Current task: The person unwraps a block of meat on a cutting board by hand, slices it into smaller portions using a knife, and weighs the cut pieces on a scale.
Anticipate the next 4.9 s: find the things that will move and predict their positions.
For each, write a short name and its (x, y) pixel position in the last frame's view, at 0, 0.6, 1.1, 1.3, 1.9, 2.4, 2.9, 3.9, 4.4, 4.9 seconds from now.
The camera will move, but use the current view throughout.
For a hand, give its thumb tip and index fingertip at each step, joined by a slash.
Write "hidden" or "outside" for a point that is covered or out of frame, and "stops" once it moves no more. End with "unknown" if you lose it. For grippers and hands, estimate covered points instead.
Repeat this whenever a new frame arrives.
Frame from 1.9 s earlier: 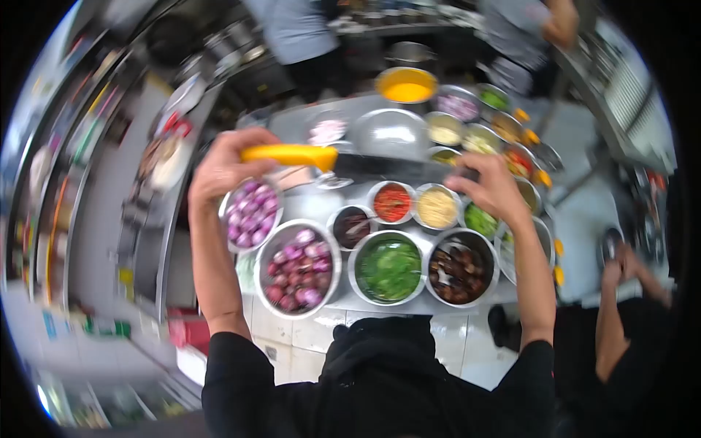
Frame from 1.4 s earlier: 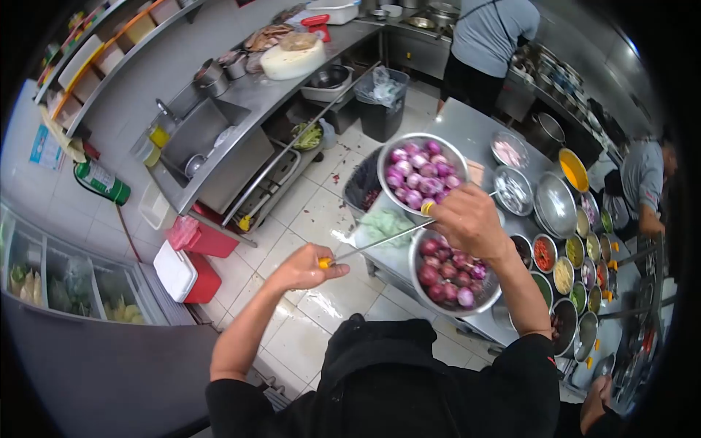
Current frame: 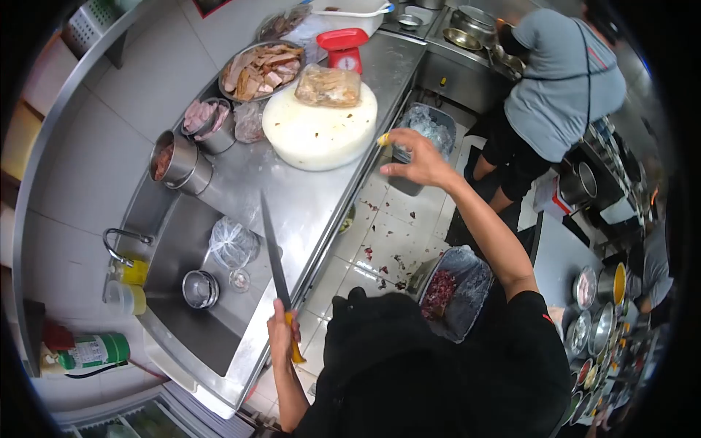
long knife with yellow handle: (279, 279) (320, 168) (336, 148) (343, 138) (358, 135) (345, 172) (339, 164) (337, 170) (354, 159) (364, 146)
block of roast pork: (329, 87) (330, 97) (326, 95) (326, 95) (320, 97) (309, 109) stops
clear plastic wrap: (329, 85) (327, 96) (324, 93) (324, 93) (317, 95) (307, 105) (306, 106) (284, 104) (298, 115) (295, 122)
left hand: (275, 299)/(297, 317) (309, 179)/(329, 206) (344, 152)/(373, 167) (352, 143)/(380, 159) (360, 138)/(388, 155) (357, 181)/(388, 194) (354, 175)/(383, 190) (361, 179)/(389, 188) (383, 176)/(411, 188) (388, 159)/(408, 182)
right hand: (384, 171)/(384, 144) (340, 83)/(339, 75) (339, 83)/(338, 71) (342, 83)/(340, 74) (333, 87)/(324, 82) (334, 100)/(317, 94) (325, 92)/(310, 84) (281, 68)/(275, 66) (277, 112)/(276, 113) (263, 115)/(266, 115)

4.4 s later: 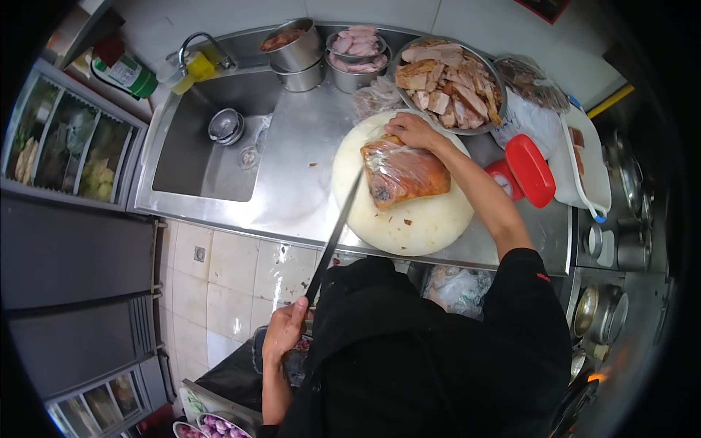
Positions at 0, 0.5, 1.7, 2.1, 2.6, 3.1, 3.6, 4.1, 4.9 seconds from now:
long knife with yellow handle: (328, 254) (348, 262) (326, 259) (360, 237) (332, 241) (339, 241) (348, 228) (305, 251) (330, 226)
block of roast pork: (404, 173) (404, 173) (411, 161) (413, 161) (406, 170) (400, 170) (406, 132) (391, 150) (391, 150)
clear plastic wrap: (401, 155) (400, 153) (406, 148) (409, 116) (420, 116) (401, 142) (423, 97) (468, 144) (524, 191)
left hand: (301, 296)/(310, 323) (322, 298)/(316, 320) (309, 300)/(314, 327) (335, 278)/(329, 303) (309, 277)/(308, 304) (312, 286)/(312, 309) (322, 269)/(321, 295) (289, 277)/(292, 309) (310, 256)/(306, 286)
right hand: (384, 131)/(388, 129) (384, 114)/(390, 116) (426, 141)/(412, 134) (410, 83)/(404, 81) (440, 65)/(431, 69) (408, 111)/(408, 104) (434, 70)/(434, 65) (490, 127)/(511, 125) (562, 186)/(554, 174)

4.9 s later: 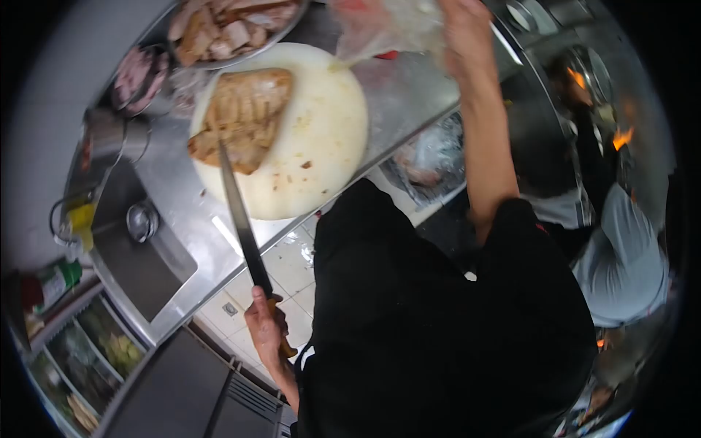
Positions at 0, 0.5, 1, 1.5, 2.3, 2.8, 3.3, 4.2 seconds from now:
long knife with yellow handle: (248, 243) (242, 246) (243, 278) (243, 282) (254, 272) (255, 254) (245, 247) (235, 268)
clear plastic wrap: (389, 27) (429, 154) hidden hidden hidden hidden hidden hidden
round white cutting board: (280, 131) (280, 131) (280, 131) (259, 148) (260, 148) (260, 147) (253, 153) (253, 153)
large steel bowl of sliced pork: (233, 24) (233, 24) (233, 24) (233, 24) (243, 18) (250, 20) stops
red kitchen scale: (367, 22) (367, 22) (367, 22) (367, 22) (367, 22) (367, 22) (367, 22) (384, 4)
left hand: (254, 287)/(281, 303) (244, 288)/(272, 306) (251, 310)/(286, 319) (253, 312)/(288, 318) (269, 305)/(307, 305) (267, 286)/(307, 288) (257, 279)/(295, 280) (247, 295)/(284, 291)
right hand: outside (481, 146)/(500, 136) (358, 79)/(360, 60) (308, 109)/(318, 74) (274, 32)/(274, 32) (275, 81)/(273, 61) (309, 21)/(311, 28) (391, 33)/(407, 20)

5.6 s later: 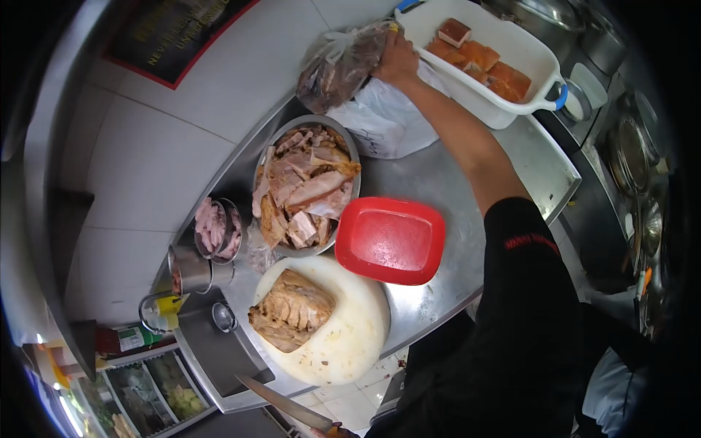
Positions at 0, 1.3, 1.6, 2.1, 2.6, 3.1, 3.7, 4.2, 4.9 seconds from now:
long knife with yellow handle: (298, 412) (290, 405) (305, 408) (307, 401) (319, 404) (316, 405) (292, 403) (279, 397) (251, 366)
block of roast pork: (291, 311) (291, 311) (291, 311) (291, 311) (317, 342) (314, 344) (284, 333) (288, 343) (291, 345)
clear bag of dark meat: (343, 66) (352, 88) stops
white plastic bag: (390, 116) (409, 138) (427, 144) stops
left hand: (325, 416)/(328, 417) (304, 425)/(332, 422) (315, 426)/(343, 423) (317, 423)/(344, 424) (328, 432)/(352, 429) (324, 429)/(348, 429) (303, 426)/(325, 422) (290, 420)/(314, 417) (263, 382)/(290, 387)
right hand: (370, 67)/(393, 29) (421, 122)/(426, 89) (453, 128)/(456, 102) (281, 332)/(241, 305) (322, 369)/(288, 330) (332, 365)/(285, 346) (279, 348)/(265, 328) (280, 355)/(271, 337) (281, 359)/(270, 340)

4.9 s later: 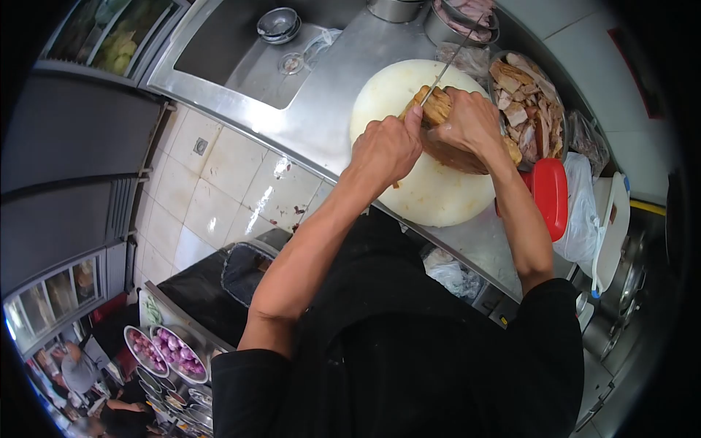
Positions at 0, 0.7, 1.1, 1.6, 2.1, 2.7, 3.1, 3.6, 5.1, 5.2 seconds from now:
long knife with yellow handle: (430, 91) (404, 123) (377, 162) (373, 154) (379, 150) (338, 166) (309, 177) (324, 205) (321, 203) (329, 205)
block of roast pork: (451, 134) (445, 135) (444, 134) (445, 133) (447, 132) (445, 150) (462, 144) (462, 144) (428, 136) (431, 138)
slice of pork: hidden (395, 97) (395, 97) (395, 97) (395, 97) (395, 97) (423, 96) (552, 80) hidden hidden
left hand: (413, 113)/(397, 150) (384, 157)/(378, 153) (360, 196)/(349, 193) (355, 184)/(341, 214) (360, 184)/(349, 191) (324, 182)/(325, 216) (295, 216)/(312, 247) (305, 242)/(310, 277) (303, 232)/(313, 264) (306, 238)/(316, 273)
right hand: (442, 128)/(452, 107) (440, 133)/(447, 101) (440, 127)/(447, 99) (442, 126)/(449, 96) (443, 127)/(451, 96) (427, 100)/(434, 76) (377, 96)/(389, 63) (547, 93)/(575, 90) (433, 143)/(402, 88) (436, 142)/(413, 98)

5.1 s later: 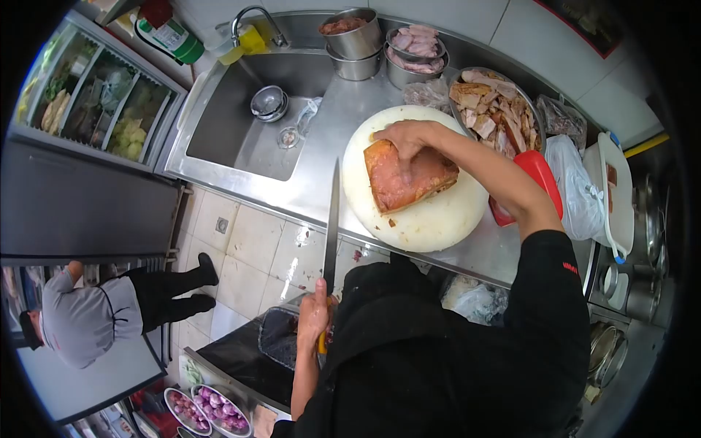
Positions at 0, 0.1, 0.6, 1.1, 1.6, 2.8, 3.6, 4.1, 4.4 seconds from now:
long knife with yellow handle: (331, 252) (338, 252) (357, 219) (375, 193) (373, 199) (377, 182) (365, 204) (363, 202) (367, 193)
block of roast pork: (409, 174) (412, 175) (425, 168) (421, 170) (421, 169) (419, 167) (420, 164) (422, 159) (428, 161)
left hand: (319, 277)/(334, 306) (323, 282)/(338, 313) (341, 247)/(344, 271) (363, 219)/(359, 248) (357, 233)/(356, 257) (368, 216)/(361, 238) (350, 244)/(344, 263) (351, 238)/(338, 263) (355, 220)/(342, 247)
right hand: (412, 178)/(377, 139) (414, 177)/(388, 145) (427, 170)/(428, 141) (414, 167)/(415, 151) (413, 164)/(420, 149) (411, 165)/(415, 145) (413, 162)/(415, 141) (416, 156)/(418, 137) (419, 153)/(422, 143)

